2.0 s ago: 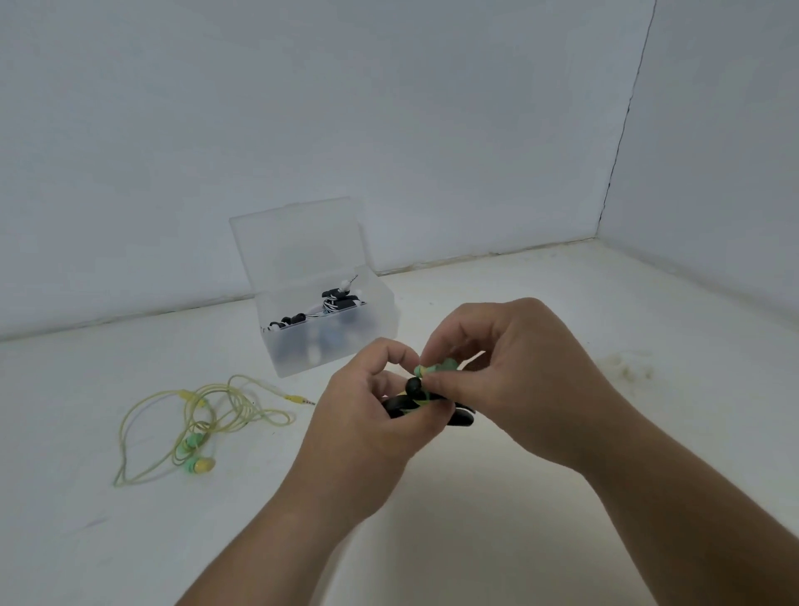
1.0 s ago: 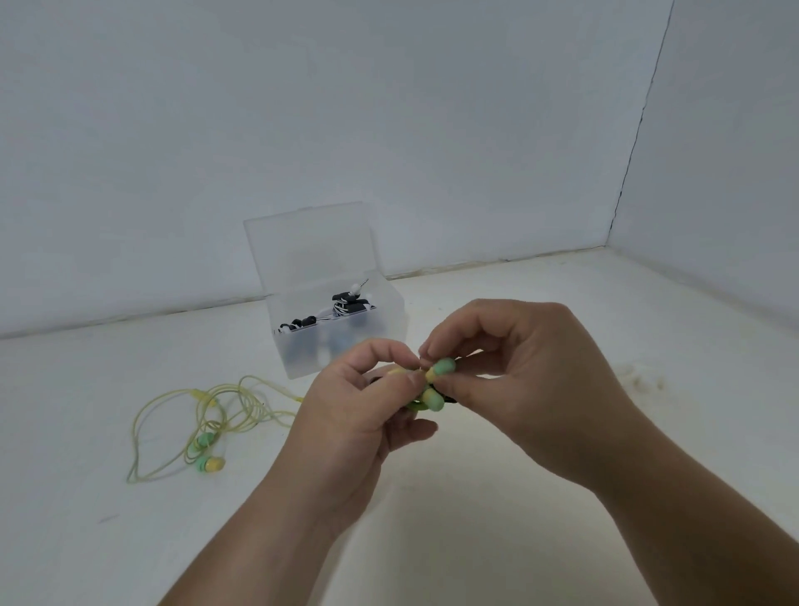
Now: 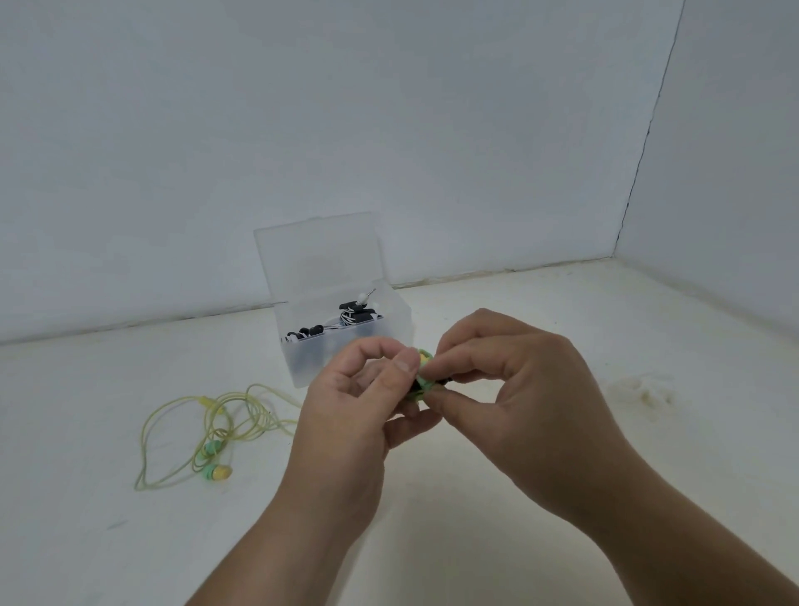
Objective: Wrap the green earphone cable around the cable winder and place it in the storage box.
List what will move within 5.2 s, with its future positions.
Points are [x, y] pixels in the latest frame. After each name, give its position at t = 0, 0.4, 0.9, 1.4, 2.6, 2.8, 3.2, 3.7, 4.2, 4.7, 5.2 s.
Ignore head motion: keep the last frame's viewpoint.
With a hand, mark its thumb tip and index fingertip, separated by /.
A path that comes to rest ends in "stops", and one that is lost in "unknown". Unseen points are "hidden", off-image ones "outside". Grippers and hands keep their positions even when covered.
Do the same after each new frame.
green earphones wound on black cable winder: [423, 377] [430, 373] [429, 366] [421, 362] [430, 364] [429, 361] [431, 364] [434, 368] [418, 386] [429, 377] [442, 390]
left hand: [422, 362]/[421, 364] [417, 361]/[430, 360] [439, 393]/[433, 353] [419, 379]/[426, 351] [412, 369]/[428, 352] [410, 368]/[433, 351] [407, 366]/[441, 360] [442, 368]/[431, 361] [450, 420]/[420, 370] [402, 364]/[423, 353] [407, 346]/[415, 358]
right hand: [419, 392]/[412, 383] [433, 377]/[439, 354] [451, 373]/[443, 342] [431, 367]/[432, 334] [441, 352]/[449, 349] [443, 350]/[445, 346] [448, 344]/[453, 350] [439, 368]/[437, 353] [437, 391]/[425, 375] [423, 399]/[429, 344] [426, 410]/[431, 367]

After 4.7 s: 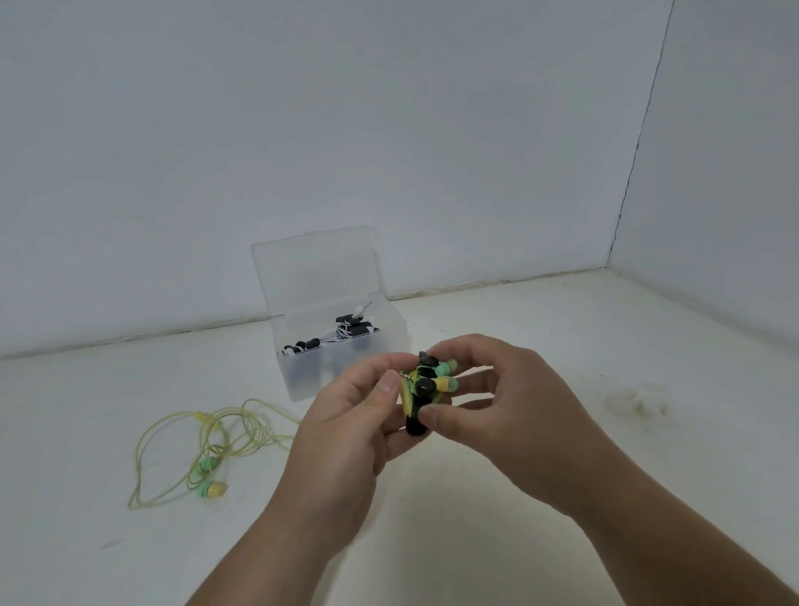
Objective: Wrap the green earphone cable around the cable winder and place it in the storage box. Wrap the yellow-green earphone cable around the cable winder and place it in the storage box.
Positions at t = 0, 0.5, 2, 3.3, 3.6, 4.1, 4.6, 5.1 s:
green earphones wound on black cable winder: [424, 391] [437, 404] [300, 337] stops
yellow-green earphones: [217, 442] [217, 442] [217, 442] [393, 376] [359, 355] [400, 428] [426, 340] [406, 334]
left hand: [397, 379]/[418, 367] [402, 361]/[410, 372] [142, 352]/[152, 346] [382, 381]/[368, 409] [343, 375]/[345, 396] [398, 389]/[394, 410] [304, 357]/[279, 366] [267, 344]/[258, 376]
right hand: [418, 414]/[424, 359] [422, 424]/[426, 381] [275, 388]/[283, 396] [504, 328]/[496, 346] [558, 346]/[547, 326] [465, 335]/[461, 371] [560, 319]/[552, 338] [648, 301]/[644, 296]

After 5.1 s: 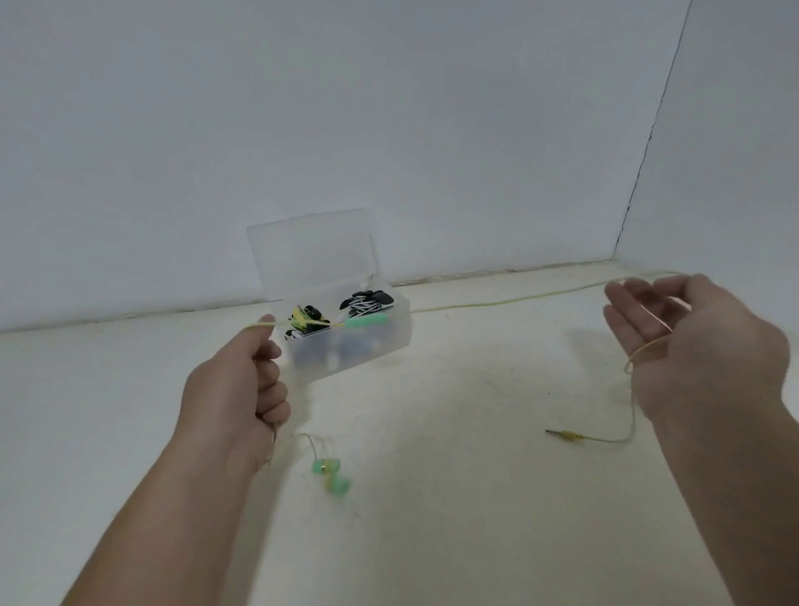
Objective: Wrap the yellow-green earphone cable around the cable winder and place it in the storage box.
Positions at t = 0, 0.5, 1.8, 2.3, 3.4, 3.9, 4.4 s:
yellow-green earphones: [418, 311] [423, 395] [478, 366] [451, 451] [479, 381] [513, 397] [502, 477]
white cable winder: hidden hidden hidden [446, 418] [355, 349] [288, 329] [452, 417]
left hand: [275, 320]/[266, 352] [408, 377]/[394, 384] [391, 356]/[372, 443] [429, 391]/[449, 419] [353, 350]/[366, 356] [293, 331]/[295, 341] [455, 417]/[465, 403]
right hand: [658, 288]/[655, 282] [388, 412]/[385, 411] [517, 386]/[496, 369] [477, 413]/[478, 410] [529, 326]/[535, 328] [565, 303]/[575, 306] [451, 390]/[456, 393]

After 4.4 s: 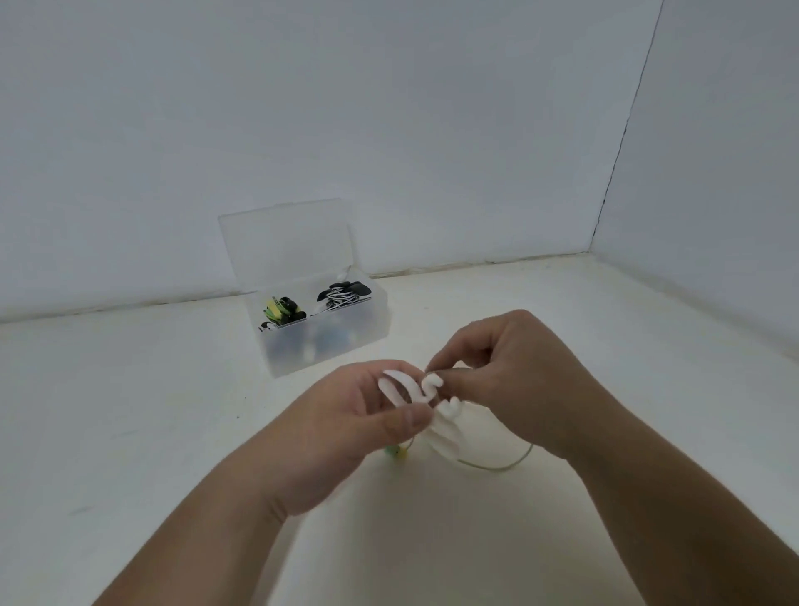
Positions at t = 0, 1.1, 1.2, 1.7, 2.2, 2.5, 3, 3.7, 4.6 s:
yellow-green earphones: [474, 464] [410, 434] [410, 433] [395, 422] [411, 423] [411, 426] [410, 430] [424, 426] [415, 432]
white cable winder: [424, 406] [337, 333] [338, 331] [359, 360] [406, 379] [416, 388] [417, 395] [421, 370] [407, 373]
left hand: [425, 405]/[437, 392] [337, 317]/[335, 344] [337, 317]/[332, 337] [371, 355]/[376, 357] [410, 365]/[416, 384] [414, 380]/[425, 378] [410, 395]/[426, 386] [419, 378]/[427, 330] [424, 401]/[421, 349]
right hand: [424, 379]/[428, 382] [517, 413]/[510, 426] [498, 413]/[491, 422] [468, 372]/[456, 366] [426, 382]/[432, 385] [437, 382]/[437, 385] [430, 383]/[437, 385] [435, 354]/[438, 357] [427, 345]/[423, 355]

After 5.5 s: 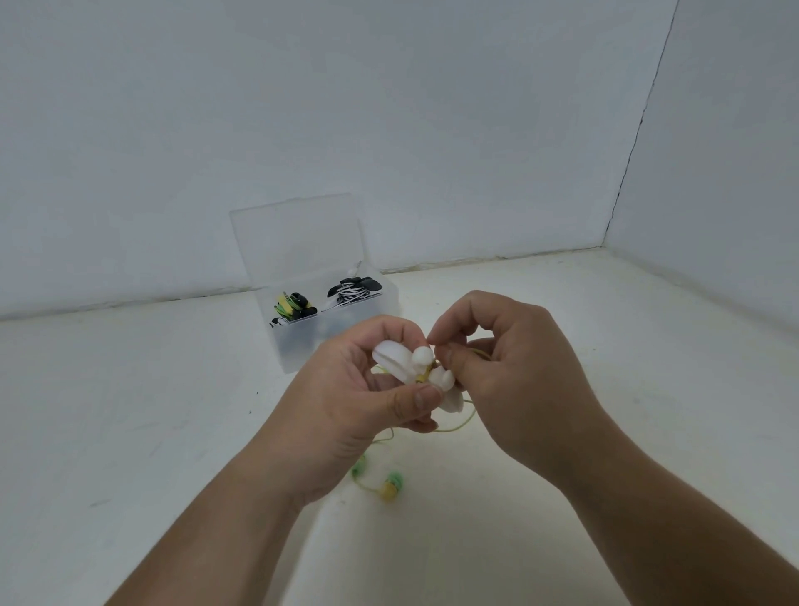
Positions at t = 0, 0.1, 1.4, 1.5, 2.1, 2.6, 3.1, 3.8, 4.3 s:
yellow-green earphones: [437, 430] [435, 430] [420, 427] [422, 431] [459, 420] [412, 433] [411, 424] [410, 445] [451, 430]
white cable winder: [419, 372] [419, 372] [409, 356] [414, 364] [438, 399] [407, 345] [396, 352] [374, 322] [421, 383]
left hand: [449, 403]/[441, 356] [450, 404]/[439, 356] [420, 368]/[414, 321] [424, 371]/[425, 336] [445, 412]/[446, 382] [420, 351]/[405, 328] [420, 374]/[401, 344] [390, 325]/[374, 313] [431, 397]/[423, 375]
right hand: [442, 340]/[433, 350] [441, 341]/[432, 350] [437, 354]/[450, 371] [441, 365]/[459, 386] [458, 329]/[466, 337] [428, 372]/[419, 398] [440, 350]/[430, 384] [415, 409]/[410, 443] [473, 309]/[466, 348]

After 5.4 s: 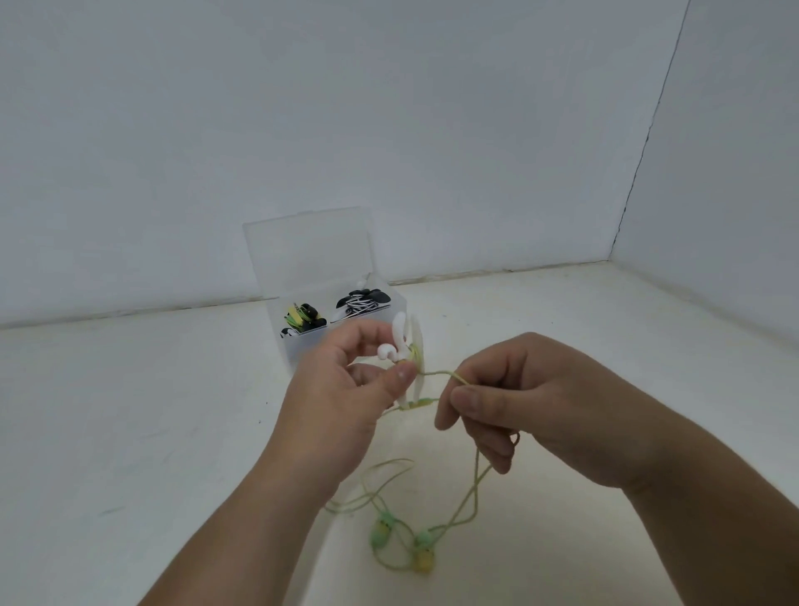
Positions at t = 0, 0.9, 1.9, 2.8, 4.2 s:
yellow-green earphones: [431, 487] [550, 530] outside [653, 295] [460, 431]
white cable winder: [404, 356] [233, 204] [51, 169] [190, 46] [359, 83]
left hand: [414, 367]/[407, 344] [249, 211]/[230, 193] [73, 186]/[9, 166] [208, 61]/[168, 25] [370, 94]/[349, 83]
right hand: [455, 396]/[449, 431] [550, 405]/[535, 420] [646, 464]/[577, 593] [619, 131]/[567, 163] [430, 127]/[373, 201]

